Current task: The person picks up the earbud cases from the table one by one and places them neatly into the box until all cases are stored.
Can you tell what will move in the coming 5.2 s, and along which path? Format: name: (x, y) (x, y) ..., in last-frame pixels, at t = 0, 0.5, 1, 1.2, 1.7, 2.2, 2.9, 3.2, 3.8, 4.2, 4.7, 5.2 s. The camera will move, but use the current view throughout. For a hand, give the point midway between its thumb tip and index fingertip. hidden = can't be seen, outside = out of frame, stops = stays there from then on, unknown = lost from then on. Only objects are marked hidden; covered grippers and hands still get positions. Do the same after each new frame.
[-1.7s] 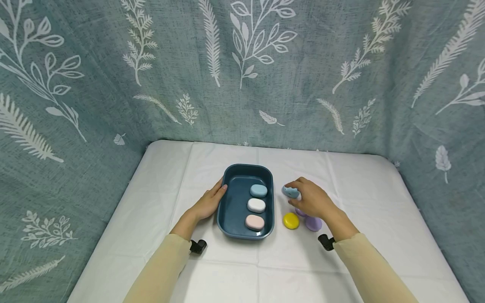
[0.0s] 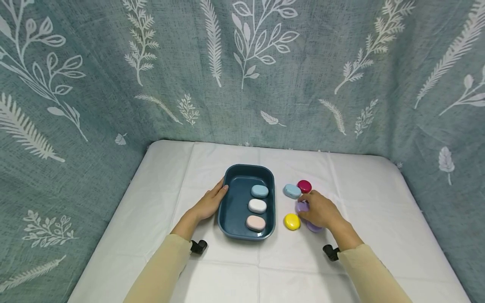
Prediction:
round purple earbud case: (303, 208) (303, 205) (297, 198) (293, 196) (286, 192) (275, 192) (257, 198) (250, 202) (240, 209) (238, 212) (237, 216) (235, 219)
right hand: (303, 205) (302, 202) (296, 195) (292, 193) (285, 190) (274, 190) (256, 196) (251, 200) (241, 205) (239, 209) (238, 212) (237, 215)

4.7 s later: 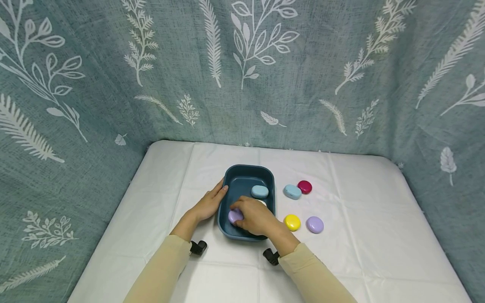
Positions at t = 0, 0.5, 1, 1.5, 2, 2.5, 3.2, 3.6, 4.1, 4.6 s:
right hand: (237, 213) (236, 216) (236, 219) (237, 219) (238, 216) (241, 213) (256, 210) (267, 207) (276, 205) (285, 205)

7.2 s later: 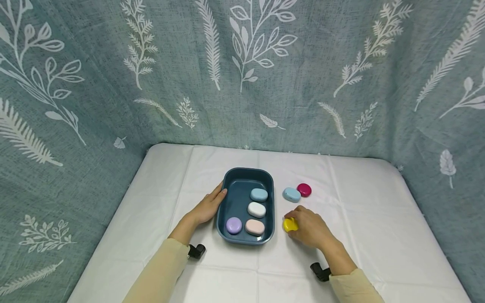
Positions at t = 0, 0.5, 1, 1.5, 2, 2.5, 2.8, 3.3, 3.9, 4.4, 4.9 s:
round yellow earbud case: (291, 225) (291, 223) (290, 216) (288, 208) (282, 201) (272, 199) (266, 197) (257, 196) (247, 196) (240, 197) (238, 201)
right hand: (291, 224) (291, 221) (290, 214) (288, 206) (283, 200) (273, 198) (268, 196) (259, 195) (248, 195) (242, 196) (240, 199)

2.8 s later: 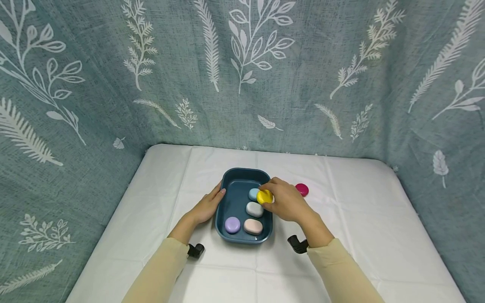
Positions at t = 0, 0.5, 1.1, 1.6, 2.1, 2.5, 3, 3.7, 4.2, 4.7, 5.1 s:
round yellow earbud case: (264, 197) (255, 196) (245, 196) (239, 197) (237, 200) (236, 202) stops
right hand: (266, 196) (257, 195) (247, 195) (240, 196) (238, 199) (238, 200) (239, 202) (238, 201) (242, 192) (258, 186) (274, 182)

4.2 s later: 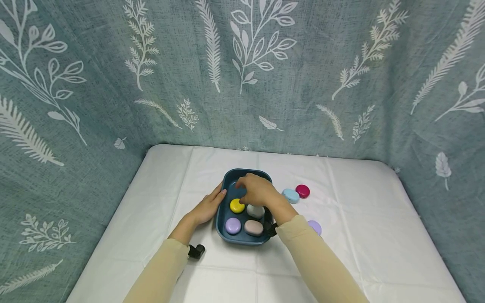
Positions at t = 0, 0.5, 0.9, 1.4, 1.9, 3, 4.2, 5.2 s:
oval light blue earbud case: (290, 195) (290, 195) (290, 195) (290, 195) (289, 195) (289, 192) (274, 180) (249, 180)
right hand: (243, 193) (259, 187) (275, 183) (291, 185) (294, 191) (292, 190) (277, 178) (252, 177)

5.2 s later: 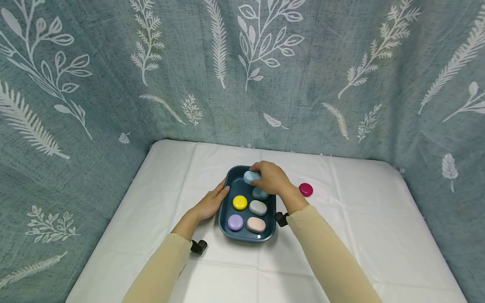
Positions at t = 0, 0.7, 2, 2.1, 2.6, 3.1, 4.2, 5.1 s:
oval light blue earbud case: (252, 178) (244, 180) stops
right hand: (255, 175) (247, 177) (247, 178) (247, 177) (257, 171) (280, 171) (306, 187) (302, 185)

